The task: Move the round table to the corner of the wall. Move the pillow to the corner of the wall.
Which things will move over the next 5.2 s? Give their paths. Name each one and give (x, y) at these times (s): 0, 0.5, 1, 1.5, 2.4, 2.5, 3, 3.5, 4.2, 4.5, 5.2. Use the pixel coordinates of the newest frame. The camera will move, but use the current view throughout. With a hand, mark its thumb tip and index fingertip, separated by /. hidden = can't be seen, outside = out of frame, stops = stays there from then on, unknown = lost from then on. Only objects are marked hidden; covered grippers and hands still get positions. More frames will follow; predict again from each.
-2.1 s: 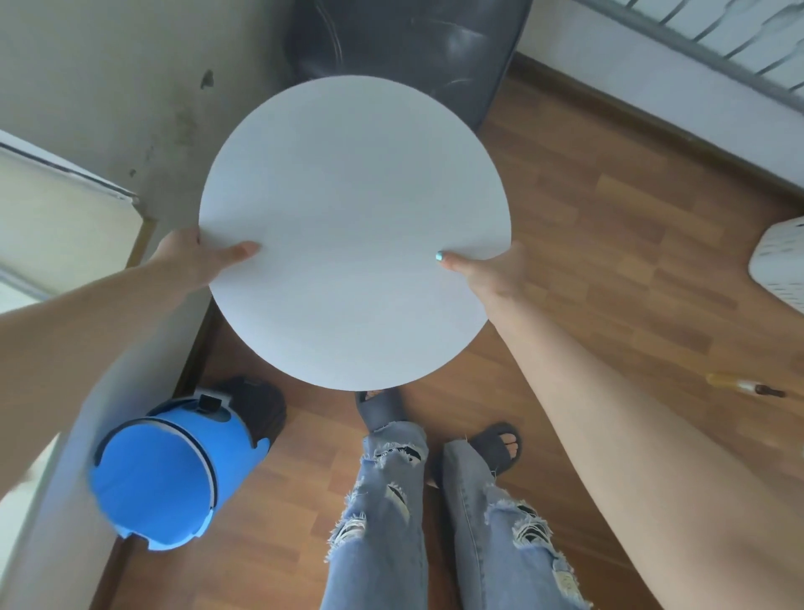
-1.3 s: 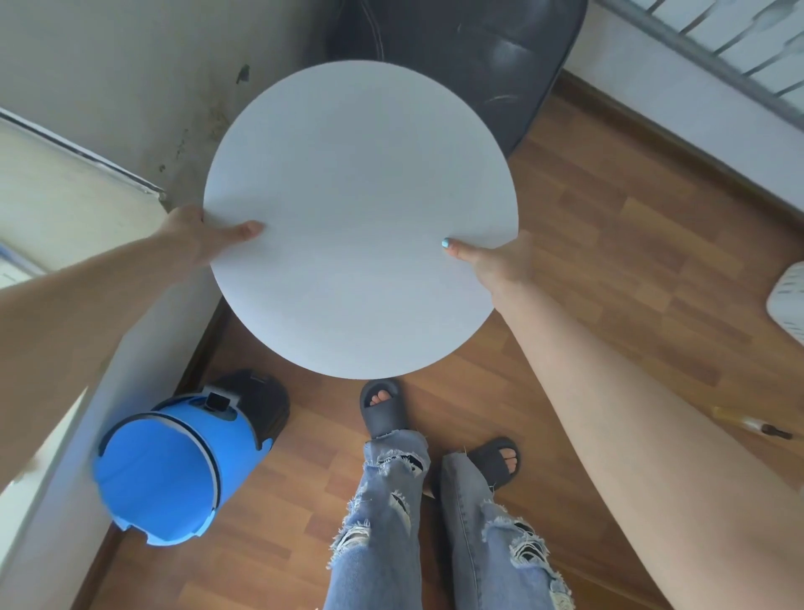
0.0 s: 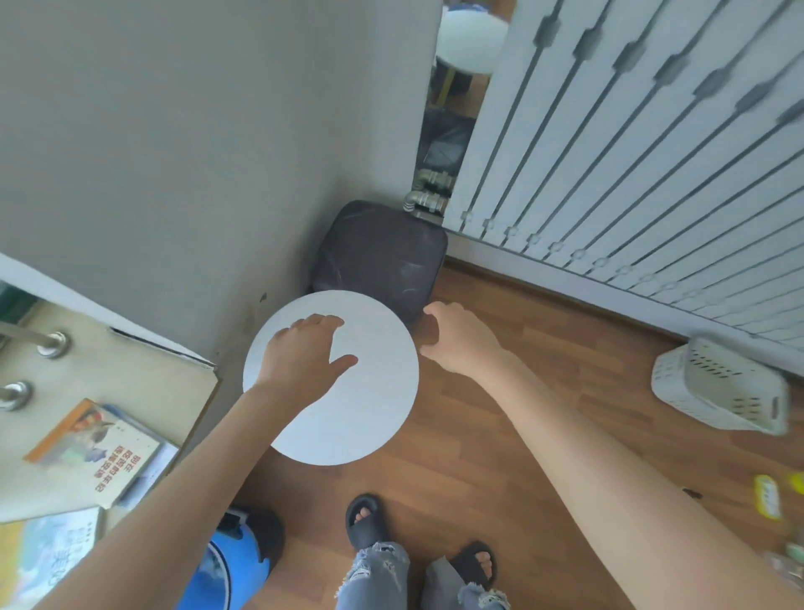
left hand: (354, 349)/(341, 312) (357, 341)/(336, 297) (365, 347)/(343, 295) (599, 352)/(590, 279) outside outside outside unknown
right hand: (425, 345)/(426, 306) (448, 331)/(453, 278) (460, 339)/(474, 284) (667, 369)/(704, 303) outside outside outside unknown

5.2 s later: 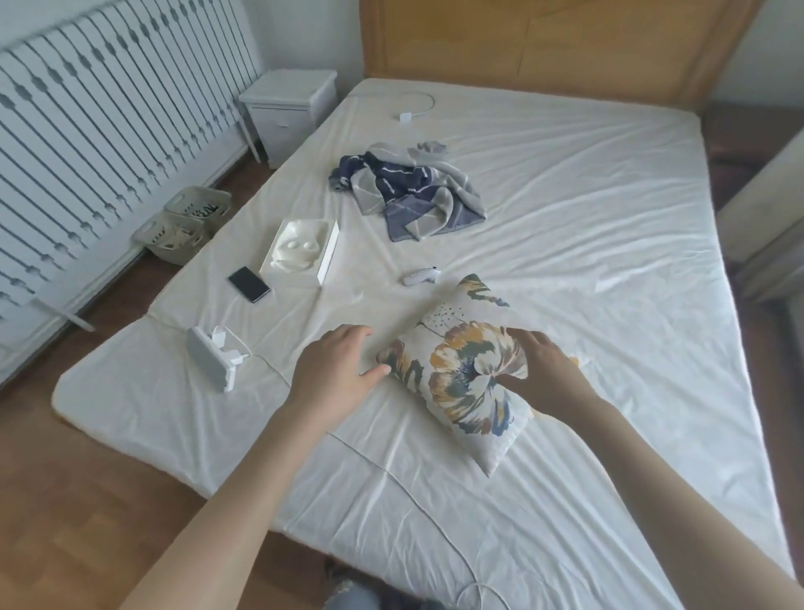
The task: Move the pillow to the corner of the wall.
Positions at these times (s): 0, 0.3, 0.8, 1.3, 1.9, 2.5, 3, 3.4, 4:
floral pillow: (471, 371) (471, 371) (471, 371) (477, 357) (478, 362) (469, 379) (453, 343) (412, 318) (251, 374)
left hand: (387, 361)/(368, 325) (414, 324)/(402, 293) (441, 326)/(435, 304) (434, 335)/(423, 315) (445, 337)/(407, 332) (427, 360)/(405, 370) (395, 335)/(373, 335) (340, 323)/(315, 322) (163, 431)/(127, 439)
right hand: (496, 375)/(509, 325) (515, 360)/(537, 319) (526, 376)/(560, 353) (506, 386)/(550, 382) (495, 387)/(537, 402) (507, 406)/(541, 403) (506, 373)/(547, 359) (478, 341)/(521, 317) (338, 362)/(362, 319)

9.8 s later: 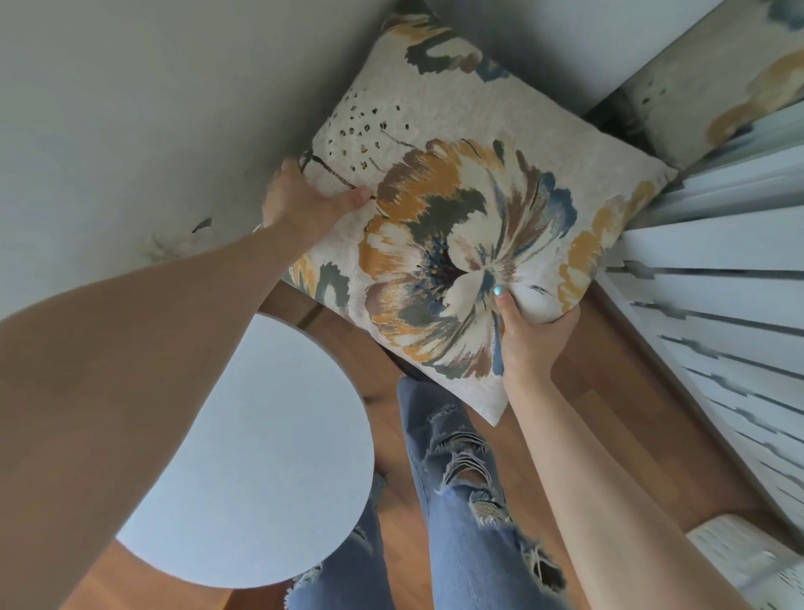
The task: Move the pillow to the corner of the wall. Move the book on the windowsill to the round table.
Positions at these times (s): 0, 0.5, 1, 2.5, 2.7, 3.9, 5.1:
floral pillow: (462, 220) (464, 221) (450, 229) (434, 295) (434, 295) (434, 295) hidden
left hand: (373, 189)/(304, 167) (370, 196)/(299, 179) (362, 263)/(324, 224) unknown
right hand: (498, 288)/(555, 286) (487, 293)/(549, 292) (476, 332)/(526, 311) unknown

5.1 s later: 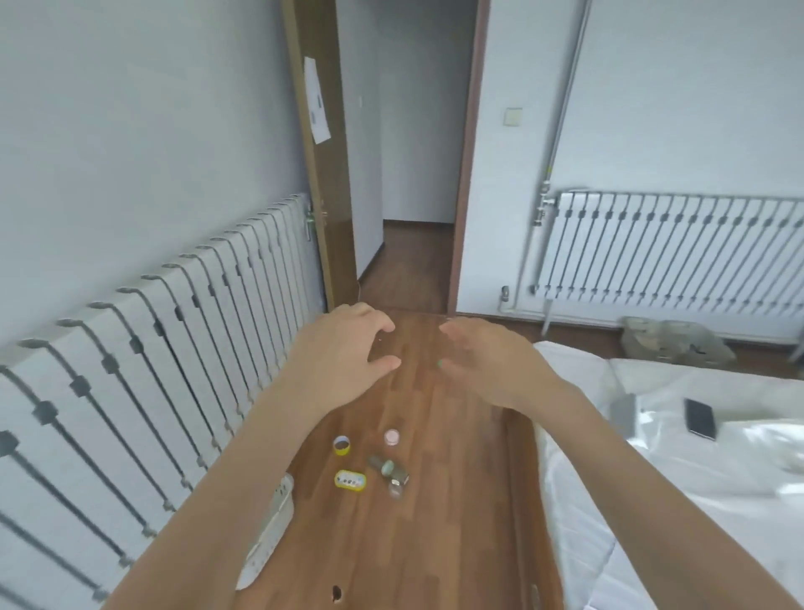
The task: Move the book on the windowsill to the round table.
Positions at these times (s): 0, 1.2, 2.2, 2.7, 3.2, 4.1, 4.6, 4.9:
left hand: (403, 354)/(396, 322) (467, 304)/(474, 284) (421, 304)/(422, 281) (319, 348)/(311, 320) (156, 456)/(139, 414) unknown
right hand: (440, 359)/(439, 327) (510, 318)/(523, 298) (460, 314)/(466, 291) (364, 348)/(363, 317) (203, 431)/(195, 387) unknown

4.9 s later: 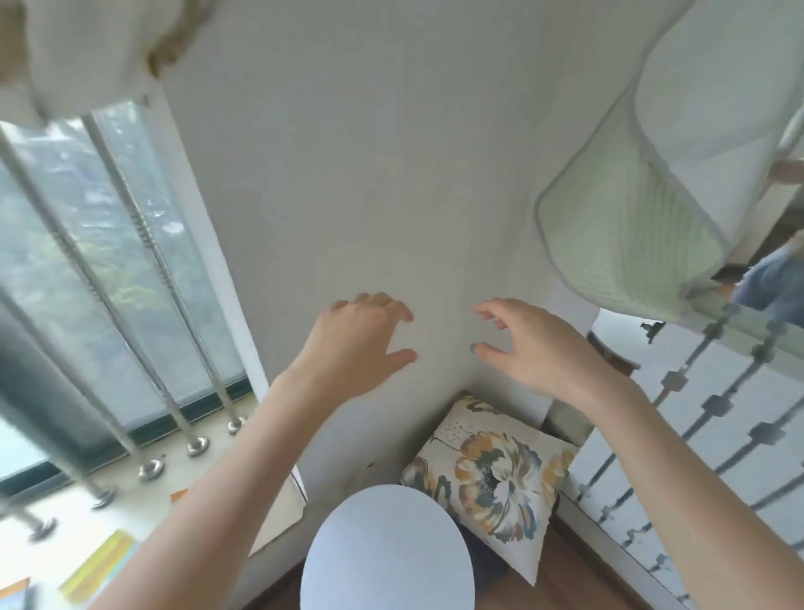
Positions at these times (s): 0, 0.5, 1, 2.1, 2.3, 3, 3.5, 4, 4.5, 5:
yellow and light blue book: (100, 569) (100, 569) (100, 569) (100, 569) (100, 569) (117, 578) (115, 578) (117, 569) (132, 570) (198, 561)
orange-and-cream book stacked with a blue book: (180, 498) (180, 498) (180, 498) (180, 498) (180, 498) (195, 516) (195, 517) (190, 516) (205, 516) (272, 522)
left hand: (417, 348)/(411, 312) (200, 385)/(185, 355) (45, 461)/(32, 443) (104, 551)/(86, 575) (109, 569)/(79, 605) (136, 586)/outside (136, 587)/outside (117, 591)/(104, 603) (128, 598)/(119, 597) (190, 590)/(183, 583)
right hand: (472, 342)/(472, 304) (243, 364)/(234, 333) (98, 440)/(97, 417) (199, 501)/(219, 486) (205, 511)/(231, 495) (212, 537)/(242, 519) (207, 541)/(240, 525) (202, 537)/(218, 525) (218, 539)/(230, 525) (286, 547)/(296, 532)

